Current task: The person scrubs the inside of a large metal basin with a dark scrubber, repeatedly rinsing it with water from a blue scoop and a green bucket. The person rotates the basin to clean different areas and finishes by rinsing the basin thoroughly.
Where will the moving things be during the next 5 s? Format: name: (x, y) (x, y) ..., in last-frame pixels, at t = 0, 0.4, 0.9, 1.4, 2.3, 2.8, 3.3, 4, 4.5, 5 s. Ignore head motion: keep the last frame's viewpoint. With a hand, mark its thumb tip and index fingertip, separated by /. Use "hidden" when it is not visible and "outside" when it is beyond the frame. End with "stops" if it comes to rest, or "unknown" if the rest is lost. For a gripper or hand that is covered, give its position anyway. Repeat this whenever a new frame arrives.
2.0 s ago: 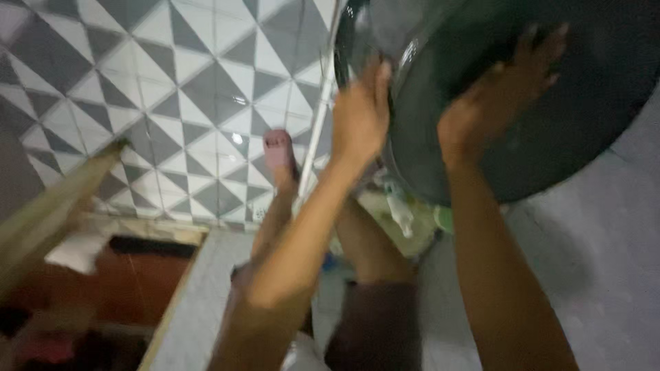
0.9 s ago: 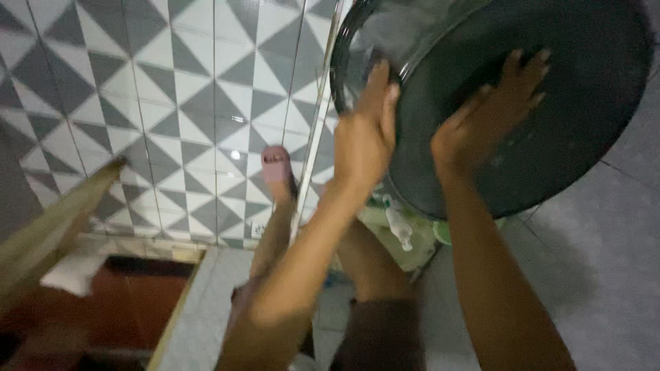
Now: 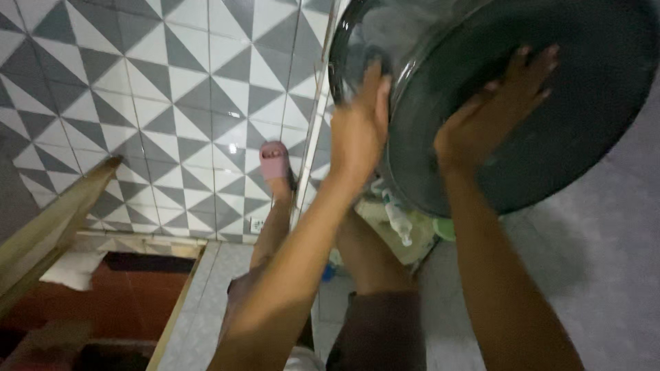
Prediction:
large dark basin: (495, 82) (477, 74) (498, 45) (474, 68) (480, 47) (467, 63) (461, 66) (452, 66) (455, 68) (512, 123)
gray rectangular scrubber: (371, 62) (379, 34) (368, 62) (370, 56) (364, 71) (352, 70) (355, 70) (365, 96) (384, 116) (383, 175)
left hand: (385, 78)/(378, 56) (395, 66)/(385, 40) (380, 78)/(375, 65) (385, 62)/(381, 65) (386, 84)/(377, 73) (368, 84)/(362, 68) (369, 102)/(360, 82) (385, 117)/(376, 98) (403, 138)/(396, 120) (344, 167)/(356, 174)
right hand: (492, 83)/(525, 43) (492, 71)/(525, 36) (501, 56)/(538, 17) (502, 63)/(533, 26) (499, 59)/(533, 19) (496, 54)/(532, 18) (507, 58)/(537, 19) (545, 41)/(574, 16) (544, 39)/(570, 10) (526, 174)/(502, 158)

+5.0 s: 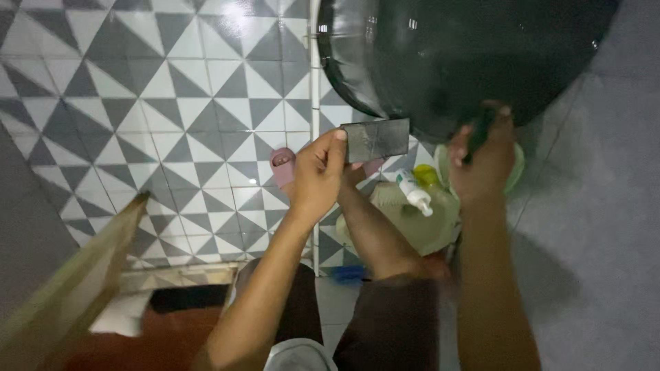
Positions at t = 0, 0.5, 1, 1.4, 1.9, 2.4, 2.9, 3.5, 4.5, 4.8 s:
large dark basin: (469, 46) (469, 46) (426, 91) (410, 65) (390, 47) (371, 61) (371, 61) (371, 61) (371, 61) (415, 88)
gray rectangular scrubber: (375, 139) (468, 181) (477, 150) hidden hidden hidden hidden hidden hidden hidden
dark green scouring pad: (478, 134) (482, 206) (452, 96) (444, 81) (406, 137) hidden hidden hidden hidden hidden
blue plastic water scoop: hidden hidden hidden hidden hidden outside outside outside (396, 250) (465, 229)
left hand: (339, 138)/(353, 146) (450, 164)/(443, 171) (451, 103)/(460, 85) (439, 106)/(442, 77) (411, 148)/(420, 109) (208, 40)/(212, 24) outside outside (349, 233)/(347, 223) (445, 184)/(484, 168)
right hand: (509, 112)/(485, 106) (485, 188)/(488, 172) (477, 151)/(486, 143) (454, 141)/(458, 136) (520, 107)/(533, 87) outside outside outside (372, 261)/(351, 266) (438, 238)/(415, 245)

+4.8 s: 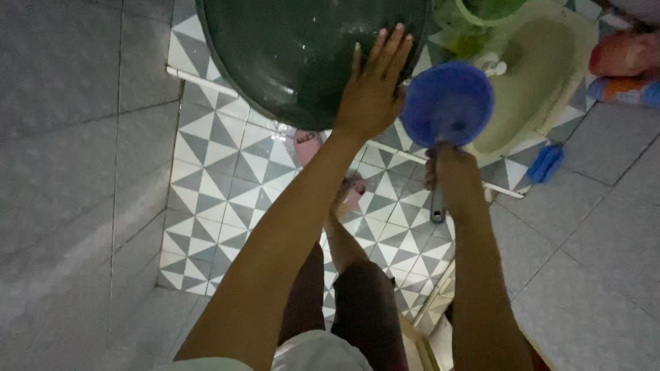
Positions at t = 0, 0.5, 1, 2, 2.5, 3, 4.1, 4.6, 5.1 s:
large dark basin: (312, 46) (301, 46) (351, 66) (383, 34) (364, 36) (337, 41) (350, 40) stops
blue plastic water scoop: (447, 105) (458, 2) outside (399, 32) outside outside outside outside outside
left hand: (403, 84)/(406, 36) (409, 30)/outside outside (349, 87)/(317, 96) (313, 75)/(275, 70) (307, 56)/(288, 25) unknown
right hand: (440, 137)/(426, 162) (451, 38)/(447, 64) outside (447, 69)/(467, 56) outside outside/(388, 15) (239, 37)/(249, 16) (239, 51)/(249, 26) (240, 40)/(253, 18)

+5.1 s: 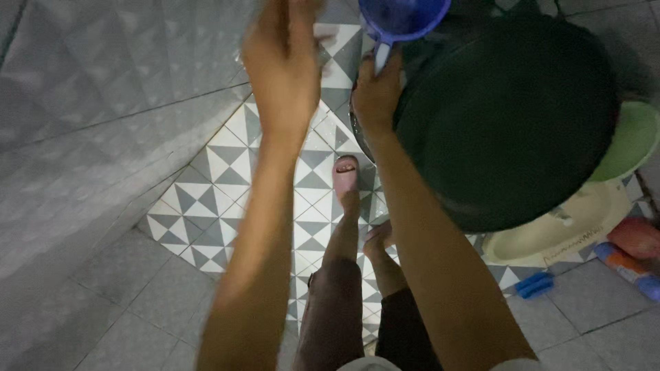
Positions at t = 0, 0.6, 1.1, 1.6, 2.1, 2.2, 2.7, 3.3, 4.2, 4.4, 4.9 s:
large dark basin: (495, 124) (495, 124) (495, 124) (536, 114) (420, 169) (392, 182) (404, 151) (351, 165) (373, 136) (368, 140) (359, 143)
left hand: (298, 36)/(305, 28) (325, 167)/(320, 150) (355, 186)/(350, 169) (434, 150)/(401, 129) (329, 221)/(321, 203) (302, 234)/(309, 214) (293, 236)/(313, 220) (261, 204)/(266, 195) (416, 186)/(370, 149) (423, 201)/(376, 153) (418, 198)/(372, 152)
right hand: (370, 58)/(393, 41) (361, 40)/(381, 37) (334, 80)/(343, 64) outside (532, 163)/(529, 168) (486, 183)/(498, 176) (385, 275)/(390, 241) (438, 201)/(447, 191) (464, 173)/(481, 141) (478, 191)/(489, 166) (591, 203)/(588, 191)

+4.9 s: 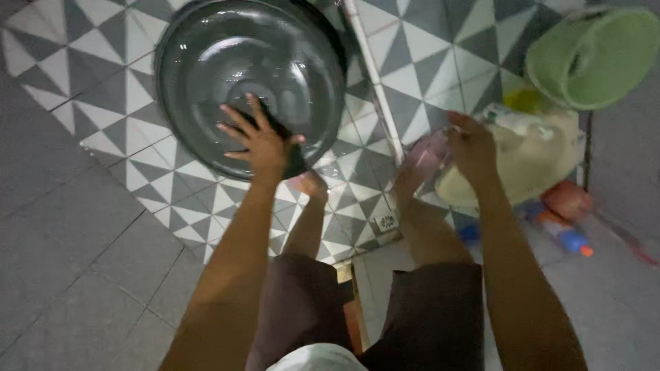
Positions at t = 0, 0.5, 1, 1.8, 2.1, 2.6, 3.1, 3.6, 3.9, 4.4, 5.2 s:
large dark basin: (251, 91) (246, 108) (209, 77) stops
gray rectangular scrubber: hidden hidden hidden hidden (546, 57) (512, 38) (320, 78) (333, 10) outside outside hidden
left hand: (304, 142)/(246, 97) (306, 136)/(277, 110) (514, 71)/(515, 44) (501, 78)/(510, 50) (493, 97)/(487, 68) (349, 111)/(330, 85) (264, 111)/(221, 88) (285, 43)/(255, 10) outside outside (315, 63)/(301, 58)
right hand: (449, 128)/(452, 118) (534, 82)/(532, 73) (502, 70)/(503, 65) (516, 68)/(530, 56) (531, 71)/(553, 56) (510, 43)/(508, 36) (333, 49)/(306, 57) (312, 1)/outside outside outside outside

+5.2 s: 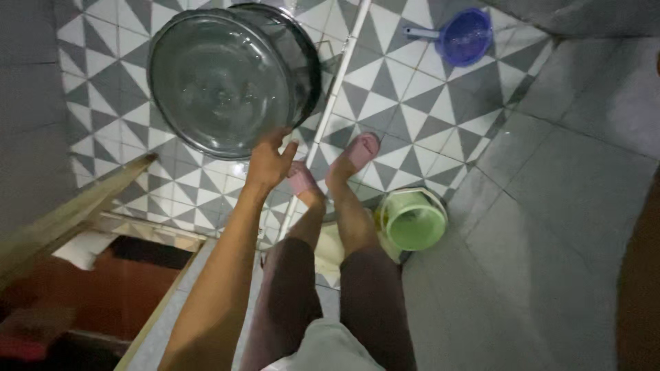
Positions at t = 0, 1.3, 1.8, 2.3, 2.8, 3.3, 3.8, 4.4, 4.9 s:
large dark basin: (232, 82) (232, 82) (232, 82) (232, 82) (191, 91) (183, 109) (230, 110) (289, 100) (271, 97)
left hand: (296, 138)/(289, 124) (441, 155)/(437, 128) (389, 160)/(385, 133) (148, 108)/(114, 101) (92, 114)/(104, 100) (84, 136)/(102, 127) (106, 92)/(121, 83) (187, 75)/(193, 58) (272, 113)/(274, 74)
right hand: (556, 65)/(560, 50) outside/(656, 12) (553, 120)/(551, 117) (366, 132)/(361, 130) (263, 100)/(300, 83) (269, 136)/(290, 129) (325, 160)/(322, 170) (383, 139)/(378, 160) (382, 177)/(385, 187)

